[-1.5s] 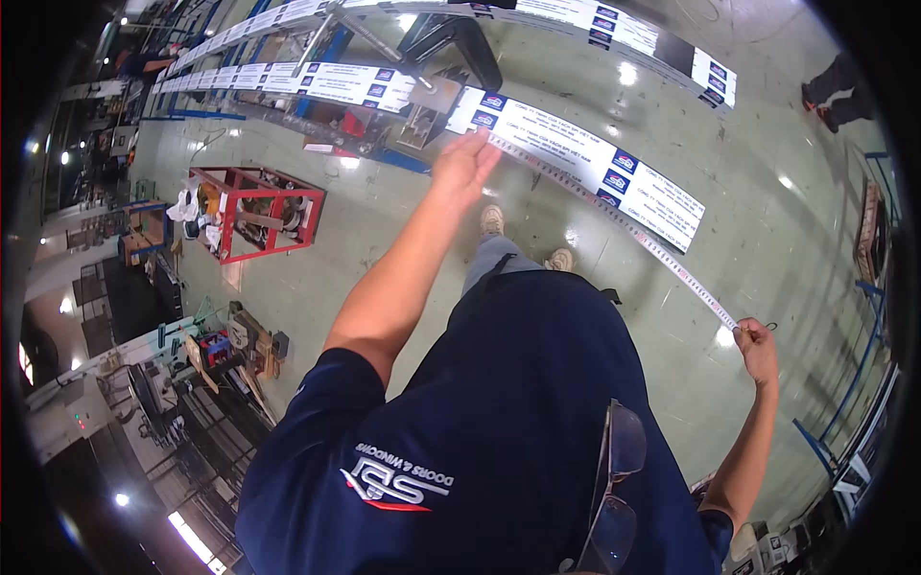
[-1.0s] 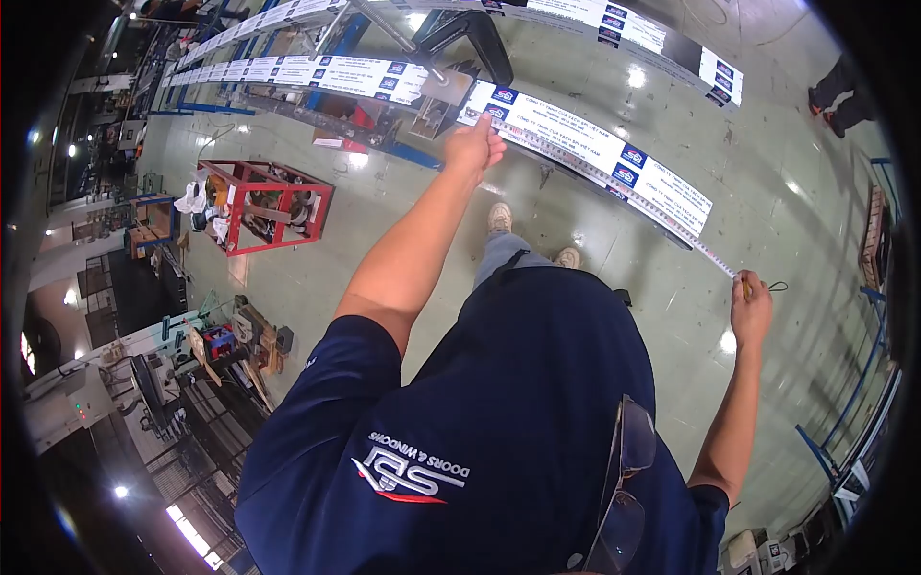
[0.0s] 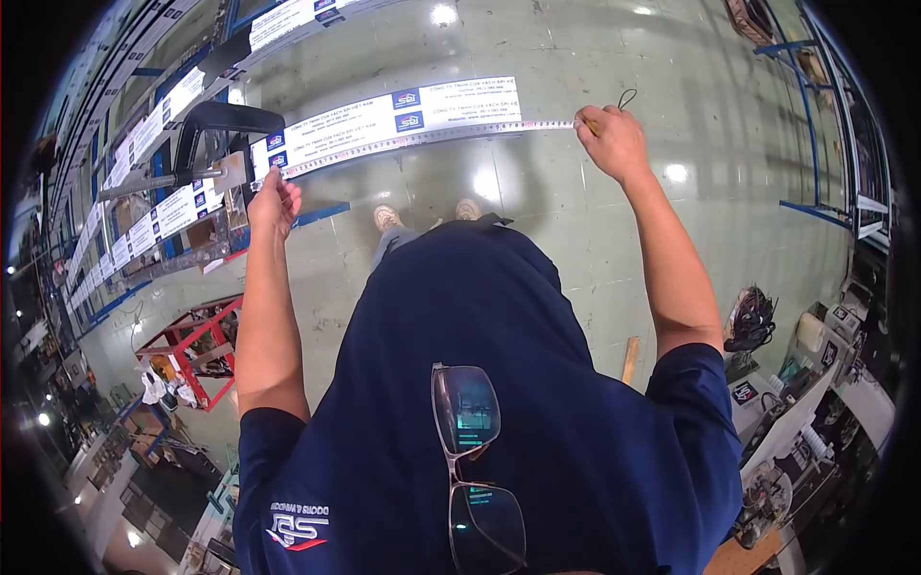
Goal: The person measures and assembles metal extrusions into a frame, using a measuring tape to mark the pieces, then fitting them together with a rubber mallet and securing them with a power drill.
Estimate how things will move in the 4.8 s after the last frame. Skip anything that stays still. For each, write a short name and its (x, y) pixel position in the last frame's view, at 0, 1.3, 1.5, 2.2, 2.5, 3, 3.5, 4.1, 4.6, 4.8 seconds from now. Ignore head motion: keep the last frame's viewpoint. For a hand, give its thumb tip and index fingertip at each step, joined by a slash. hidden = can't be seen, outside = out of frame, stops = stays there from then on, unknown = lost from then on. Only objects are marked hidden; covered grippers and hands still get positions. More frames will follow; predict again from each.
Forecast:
yellow tape measure: (591, 126) (312, 268) (247, 307) (150, 276) (126, 263) (128, 243) (121, 252) stops
left hand: (274, 166)/(285, 181) (292, 293)/(304, 278) (267, 323)/(280, 313) (252, 367)/(264, 375) (204, 373)/(212, 374) (170, 353)/(176, 350) (163, 392)/(165, 392) (180, 389)/(180, 398) (174, 395)/(177, 401) (160, 399)/(159, 406)
right hand: (583, 124)/(582, 120) (277, 283)/(277, 279) (221, 327)/(223, 321) (138, 292)/(139, 282) (120, 284)/(117, 266) (126, 262)/(114, 246) (117, 266)/(105, 254) (108, 274)/(94, 263) (116, 270)/(103, 257) (116, 271)/(104, 259)

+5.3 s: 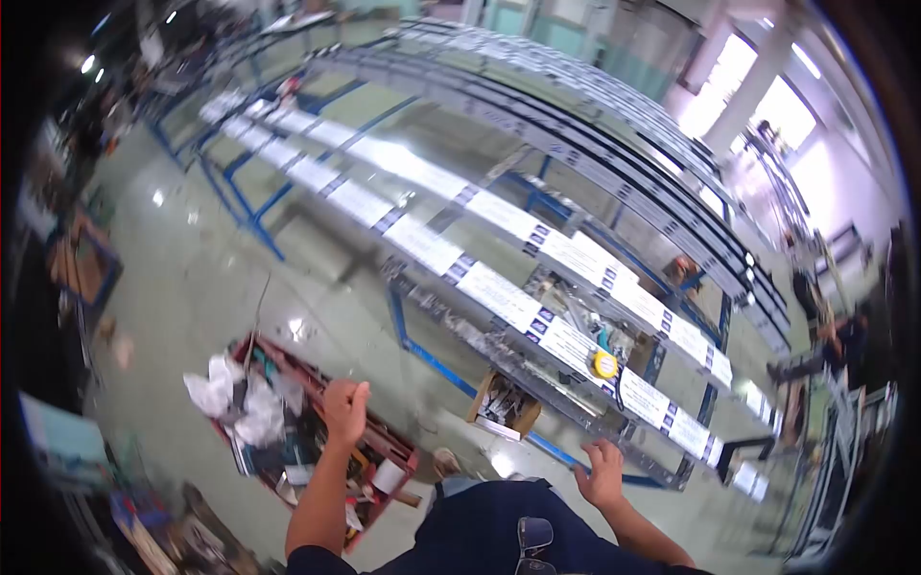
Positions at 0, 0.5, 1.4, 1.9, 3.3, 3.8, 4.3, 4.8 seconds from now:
right hand: (579, 465)/(589, 441) (618, 523)/(630, 513) (636, 572)/(635, 573) outside unknown

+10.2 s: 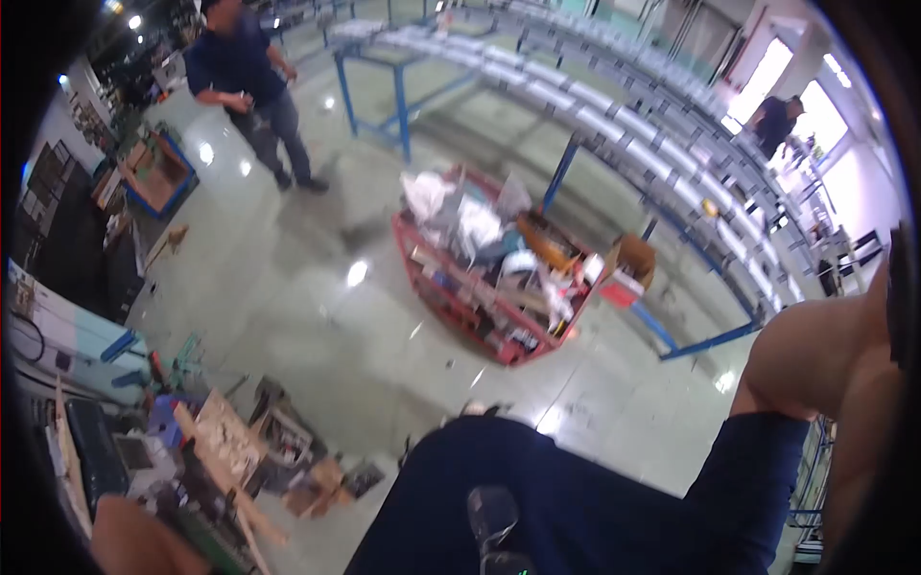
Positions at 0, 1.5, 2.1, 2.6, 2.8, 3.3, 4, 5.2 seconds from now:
mallet with black grip: hidden hidden hidden hidden hidden (446, 107) (769, 397) (774, 345)

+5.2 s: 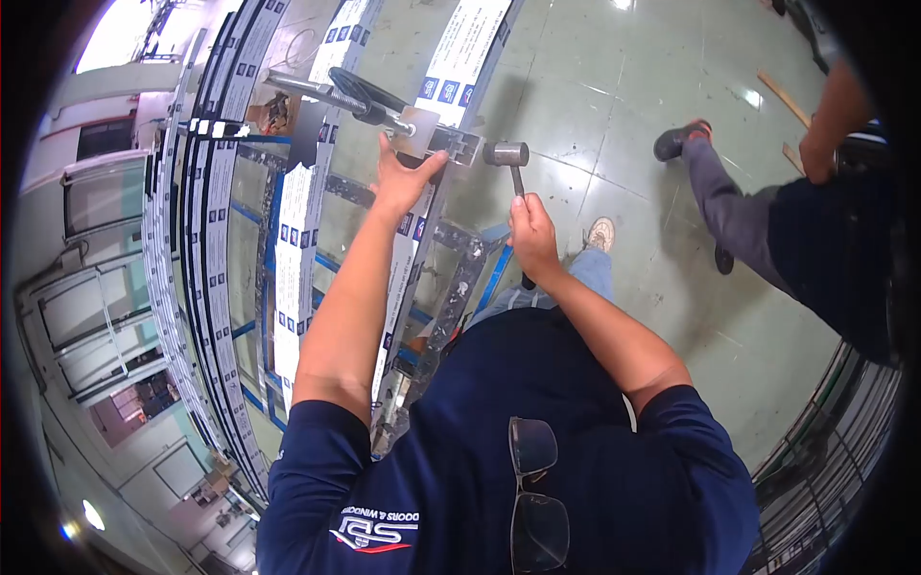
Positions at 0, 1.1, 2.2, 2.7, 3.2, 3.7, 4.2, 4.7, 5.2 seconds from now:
mallet with black grip: (520, 198) (528, 111) (489, 107) (481, 118) (489, 116) (496, 115) (476, 113) (473, 114) (494, 113)
left hand: (447, 158)/(378, 136) (460, 170)/(412, 168) (480, 166)/(432, 163) (478, 168)/(432, 164) (479, 164)/(432, 160) stops
right hand: (517, 200)/(516, 214) (521, 114)/(510, 105) (495, 114)/(471, 99) (478, 117)/(456, 102) (500, 115)/(478, 100) (510, 123)/(487, 109) (485, 114)/(464, 98) (482, 116)/(461, 103) (490, 116)/(465, 98)

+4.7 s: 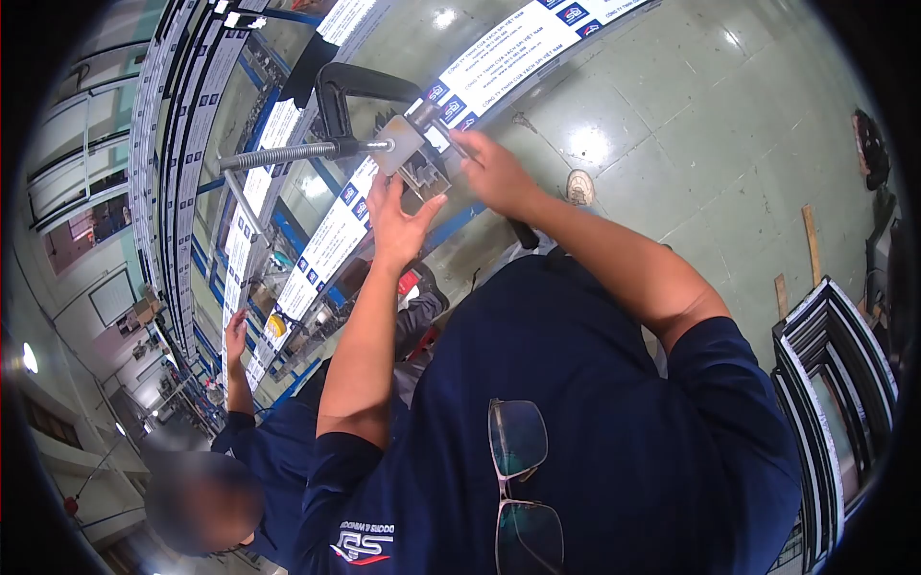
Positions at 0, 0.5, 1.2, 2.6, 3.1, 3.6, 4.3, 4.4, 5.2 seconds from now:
yellow tape measure: (275, 325) (275, 325) (275, 325) (275, 325) (270, 325) (311, 381) (374, 374) (380, 380) (398, 385)
mallet with black grip: (460, 152) (479, 164) (531, 202) (396, 269) (274, 278) (265, 277) (311, 385) (320, 373) (357, 407)
left hand: (442, 201)/(403, 169) (442, 201)/(402, 168) (419, 177)/(370, 156) (300, 285)/(284, 287) (280, 327)/(264, 324) (312, 386)/(309, 366) (373, 375)/(375, 363) (378, 381)/(381, 368) (395, 384)/(398, 375)
right hand: (467, 161)/(455, 133) (473, 166)/(461, 132) (542, 202)/(525, 190) (405, 275)/(392, 265) (275, 278)/(271, 273) (268, 278)/(263, 274) (321, 383)/(310, 380) (327, 372)/(316, 370) (357, 401)/(356, 406)

